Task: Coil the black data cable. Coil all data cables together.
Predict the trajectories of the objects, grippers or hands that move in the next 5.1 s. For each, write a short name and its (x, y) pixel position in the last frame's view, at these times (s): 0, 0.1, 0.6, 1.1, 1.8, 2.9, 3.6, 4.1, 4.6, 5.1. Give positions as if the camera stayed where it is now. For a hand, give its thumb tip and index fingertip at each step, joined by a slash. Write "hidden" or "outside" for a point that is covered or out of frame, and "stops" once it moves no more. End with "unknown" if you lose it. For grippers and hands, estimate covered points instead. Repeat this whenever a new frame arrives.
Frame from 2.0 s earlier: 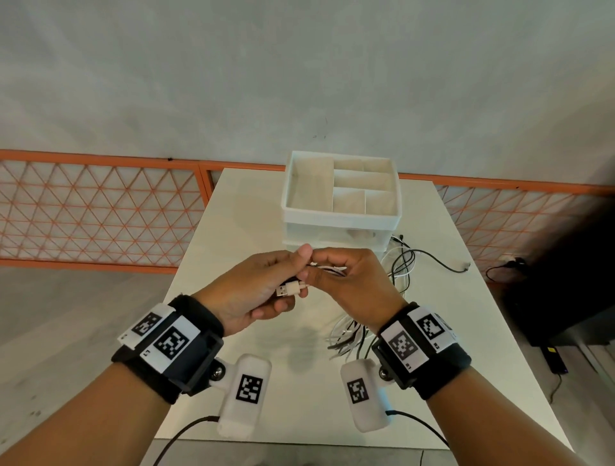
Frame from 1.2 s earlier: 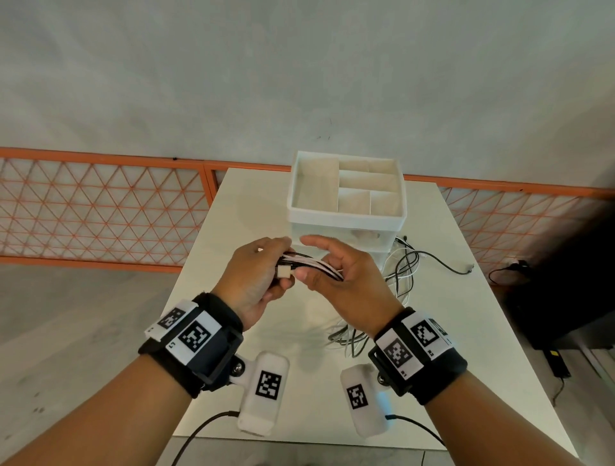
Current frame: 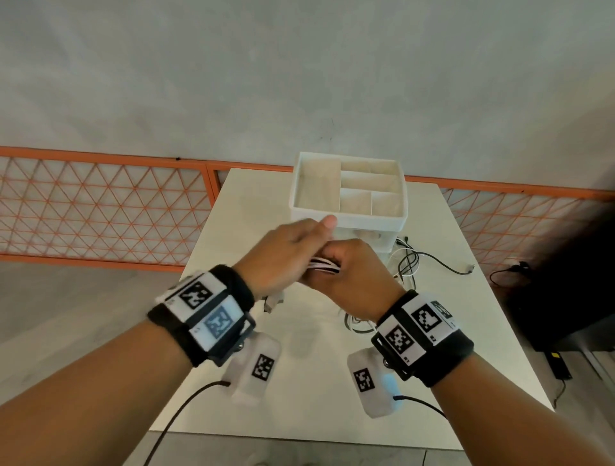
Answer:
bundle of black and white data cables: (324, 265) (331, 260) (319, 259) (308, 255) (308, 234) (306, 244) (298, 227) (310, 253) (309, 237) (264, 236)
left hand: (329, 217)/(331, 246) (341, 221)/(339, 264) (305, 239)/(284, 275) (324, 198)/(341, 240) (341, 243)/(331, 259) (308, 264)/(287, 275) (342, 208)/(333, 244) (322, 275)/(331, 276) (329, 249)/(332, 262) (298, 206)/(292, 216)
right hand: (302, 274)/(299, 274) (306, 269)/(301, 261) (349, 261)/(338, 248) (319, 227)/(301, 221) (326, 220)/(333, 226) (340, 247)/(359, 256) (309, 251)/(295, 224) (326, 245)/(305, 203) (324, 235)/(309, 188) (322, 289)/(326, 297)

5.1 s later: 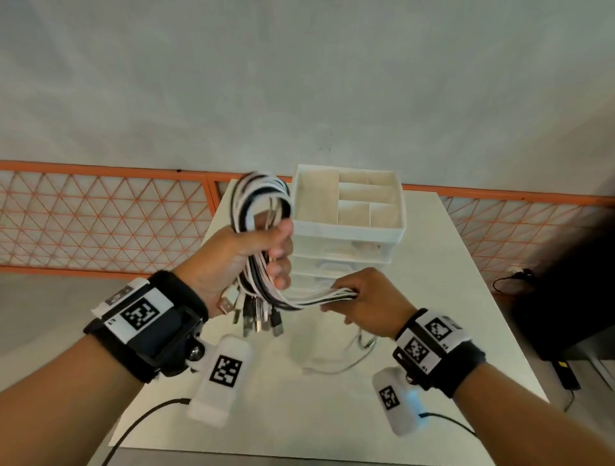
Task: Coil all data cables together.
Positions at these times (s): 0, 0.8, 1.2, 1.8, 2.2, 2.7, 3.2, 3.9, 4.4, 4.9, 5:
bundle of black and white data cables: (261, 252) (288, 255) (303, 255) (295, 251) (307, 268) (290, 241) (262, 230) (250, 222) (281, 246) (295, 252) (293, 252)
left hand: (293, 223)/(288, 232) (302, 263)/(306, 261) (338, 225)/(332, 261) (325, 257)/(322, 261) (320, 295)/(324, 282) (312, 245)/(319, 237) (289, 221)/(291, 218) (279, 228)/(289, 217) (307, 248)/(307, 233) (309, 266)/(318, 238) (302, 263)/(311, 237)
right hand: (320, 303)/(324, 312) (330, 242)/(338, 262) (335, 238)/(322, 255) (314, 278)/(305, 290) (320, 269)/(298, 219) (284, 296)/(312, 222) (322, 271)/(310, 275) (317, 273)/(305, 290) (321, 264)/(332, 266) (317, 275)/(324, 263) (324, 280)/(321, 261)

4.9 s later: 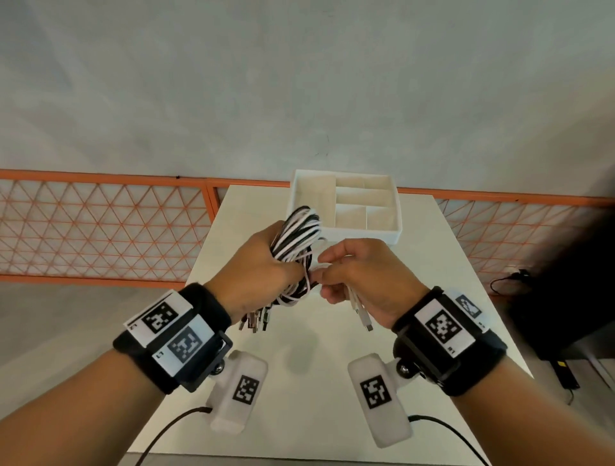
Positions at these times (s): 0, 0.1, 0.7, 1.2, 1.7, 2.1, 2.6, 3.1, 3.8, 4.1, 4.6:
bundle of black and white data cables: (293, 255) (291, 255) (297, 261) (281, 252) (291, 264) (284, 261) (287, 260) (303, 263) (309, 275) (309, 274) (308, 290)
left hand: (307, 268)/(315, 241) (300, 265)/(308, 240) (318, 275)/(321, 254) (303, 243)/(303, 237) (315, 242)/(322, 249) (305, 241)/(315, 242) (297, 261)/(308, 248) (313, 267)/(309, 247) (313, 281)/(302, 261) (295, 262)/(289, 250) (316, 294)/(303, 272)
right hand: (315, 277)/(321, 265) (321, 281)/(318, 263) (315, 258)/(326, 259) (322, 253)/(311, 258) (307, 261)/(309, 274) (313, 246)/(317, 231) (308, 253)/(322, 216) (304, 306)/(299, 240) (301, 314)/(309, 260) (288, 317)/(303, 251) (303, 319)/(305, 271)

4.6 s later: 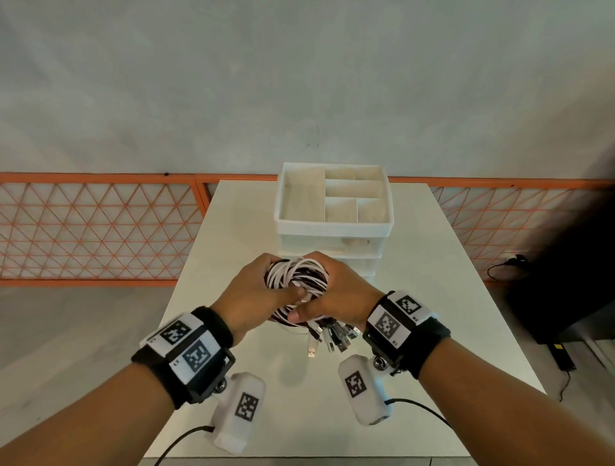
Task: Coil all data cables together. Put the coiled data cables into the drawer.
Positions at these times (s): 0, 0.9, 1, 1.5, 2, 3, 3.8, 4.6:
bundle of black and white data cables: (297, 288) (306, 298) (304, 295) (316, 297) (330, 288) (348, 288) (312, 286) (329, 288)
clear plastic drawer: hidden (359, 279) (359, 279) (359, 279) (359, 279) (324, 283) (324, 293) (324, 293)
left hand: (305, 292)/(291, 270) (311, 308)/(304, 284) (312, 301)/(304, 280) (322, 304)/(324, 276) (333, 291)/(321, 278) (327, 294)/(324, 309) (301, 295)/(302, 283) (325, 291)/(323, 298)
right hand: (293, 319)/(295, 269) (295, 334)/(303, 276) (297, 330)/(304, 266) (313, 329)/(308, 260) (333, 315)/(331, 270) (351, 318)/(348, 268) (334, 305)/(306, 263) (323, 309)/(324, 275)

